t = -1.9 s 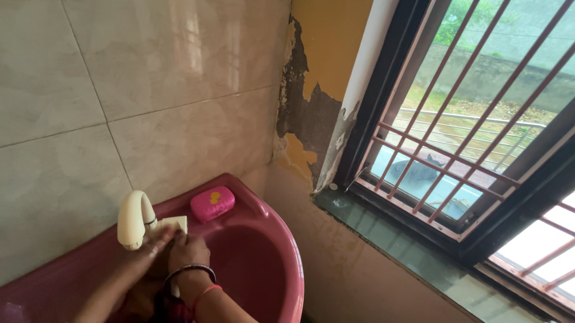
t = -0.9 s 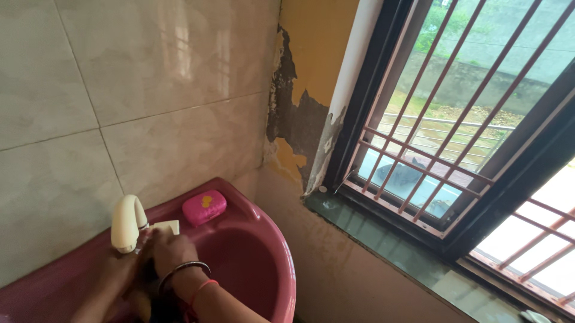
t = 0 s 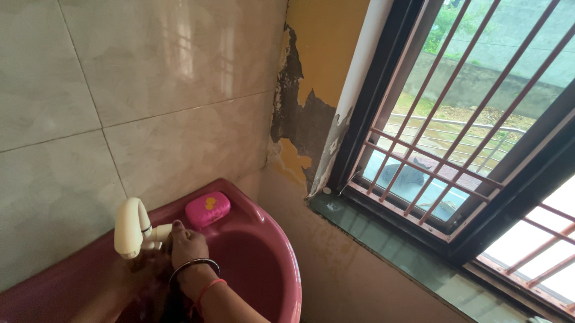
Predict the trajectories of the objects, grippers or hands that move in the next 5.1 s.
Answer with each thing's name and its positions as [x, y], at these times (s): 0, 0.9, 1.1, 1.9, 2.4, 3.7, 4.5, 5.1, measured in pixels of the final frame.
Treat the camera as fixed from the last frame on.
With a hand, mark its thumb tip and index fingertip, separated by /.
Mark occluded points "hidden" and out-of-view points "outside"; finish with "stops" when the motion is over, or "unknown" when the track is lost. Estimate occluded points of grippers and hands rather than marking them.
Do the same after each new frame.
striped navy, maroon and beige cloth: [162, 294] [150, 318] [142, 314] [136, 310] [145, 301] [145, 238] [117, 238] [139, 258]
left hand: [158, 256]/[161, 255] [151, 246]/[161, 244] [146, 243]/[152, 250] [123, 238]/[125, 241] [151, 230]/[150, 242] [149, 228]/[147, 228] [146, 234]/[151, 239] [120, 217]/[130, 217]
right hand: [178, 221]/[169, 245] [159, 230]/[158, 235] [151, 230]/[162, 243] [134, 279]/[140, 274] [158, 233]/[159, 230] [159, 237]/[146, 244] [160, 222]/[162, 229] [163, 226]/[159, 236]

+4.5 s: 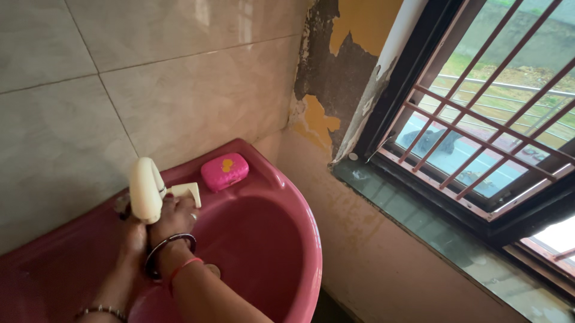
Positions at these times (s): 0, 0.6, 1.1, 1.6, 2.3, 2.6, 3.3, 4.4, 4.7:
striped navy, maroon and beige cloth: [126, 210] [149, 233] [122, 214] [156, 230] [165, 232] [177, 227] [182, 217] [175, 212] [164, 200]
left hand: [156, 207]/[163, 212] [128, 187]/[139, 187] [152, 198]/[157, 202] [141, 183]/[158, 185] [158, 240]/[166, 228] [179, 253]/[180, 240] [177, 214]/[179, 187] [190, 189]/[183, 193] [180, 200]/[171, 207]
right hand: [172, 195]/[175, 202] [174, 200]/[171, 210] [184, 201]/[183, 200] [168, 198]/[180, 211] [192, 180]/[182, 190] [208, 181]/[195, 189] [161, 253]/[162, 219] [146, 244]/[148, 244] [159, 240]/[174, 237]

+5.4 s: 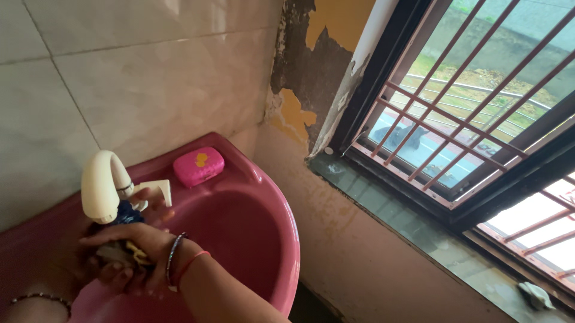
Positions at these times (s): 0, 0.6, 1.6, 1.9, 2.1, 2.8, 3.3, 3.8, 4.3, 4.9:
striped navy, maroon and beige cloth: [126, 247] [141, 201] [129, 244] [131, 220] [125, 196] [135, 217] [125, 245] [121, 211] [151, 217] [164, 199]
left hand: [146, 199]/[136, 196] [157, 203]/[145, 187] [164, 202]/[161, 200] [157, 204]/[153, 199] [141, 206]/[134, 200] [136, 190]/[138, 187] [155, 198]/[156, 196] [137, 215]/[128, 212] [175, 223]/[156, 220] [177, 183]/[160, 174]
right hand: [87, 240]/[105, 261] [122, 262]/[148, 242] [108, 229]/[114, 240] [97, 242]/[109, 246] [98, 237]/[123, 236] [114, 242]/[133, 236] [101, 248]/[106, 258] [95, 247]/[128, 242] [149, 254]/[171, 240] [180, 195]/[170, 170]

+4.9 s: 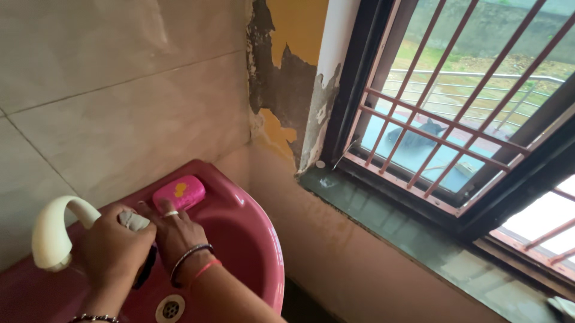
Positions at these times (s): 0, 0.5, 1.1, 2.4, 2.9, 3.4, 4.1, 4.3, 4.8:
striped navy, maroon and beige cloth: [139, 242] [129, 246] [136, 229] [121, 268] outside outside outside outside outside
left hand: [150, 224]/[133, 217] [141, 226]/[121, 215] [146, 207]/[128, 200] [80, 248]/[86, 238] [57, 284]/[73, 259] outside unknown
right hand: [152, 236]/[140, 213] [141, 237]/[129, 219] [151, 220]/[140, 211] [131, 229]/[140, 229] outside outside unknown

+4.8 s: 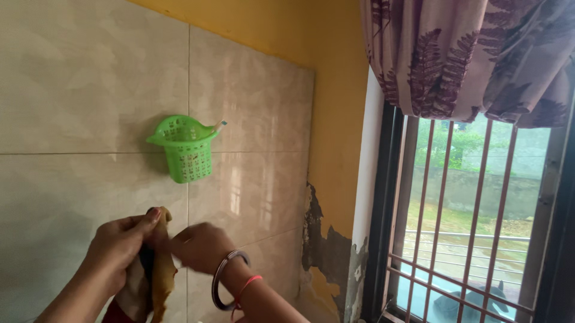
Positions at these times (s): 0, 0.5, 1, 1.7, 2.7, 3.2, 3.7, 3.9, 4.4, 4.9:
striped navy, maroon and beige cloth: [148, 274] [179, 269] [177, 261] [182, 228] [105, 127] [12, 91] outside outside outside outside
left hand: [156, 213]/[158, 227] [170, 215]/[171, 223] [174, 215]/[173, 233] [162, 169]/[164, 182] [86, 75]/[69, 66] outside outside outside outside outside
right hand: [162, 237]/[175, 252] [174, 205]/[168, 206] [190, 197]/[187, 212] [171, 168]/[180, 170] [140, 35]/[127, 49] outside outside outside outside outside

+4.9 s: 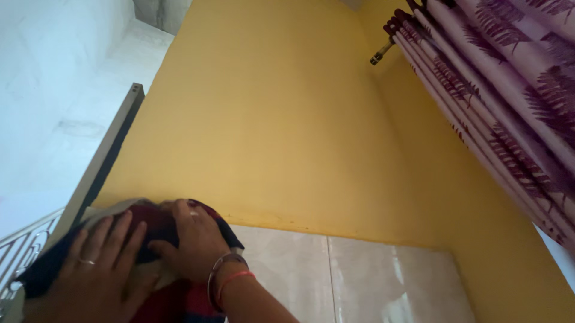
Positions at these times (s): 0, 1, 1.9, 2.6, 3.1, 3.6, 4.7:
striped navy, maroon and beige cloth: [153, 265] [166, 252] [132, 314] outside outside outside outside
left hand: [152, 271]/[138, 223] [155, 215]/[139, 206] [144, 274]/[151, 232] [131, 319]/[133, 269] [138, 315]/[137, 269] outside/[145, 310] outside
right hand: [156, 243]/[170, 203] [169, 221]/[170, 202] [151, 281]/[168, 241] [140, 321]/[150, 270] [149, 319]/[159, 271] outside/[167, 314] outside

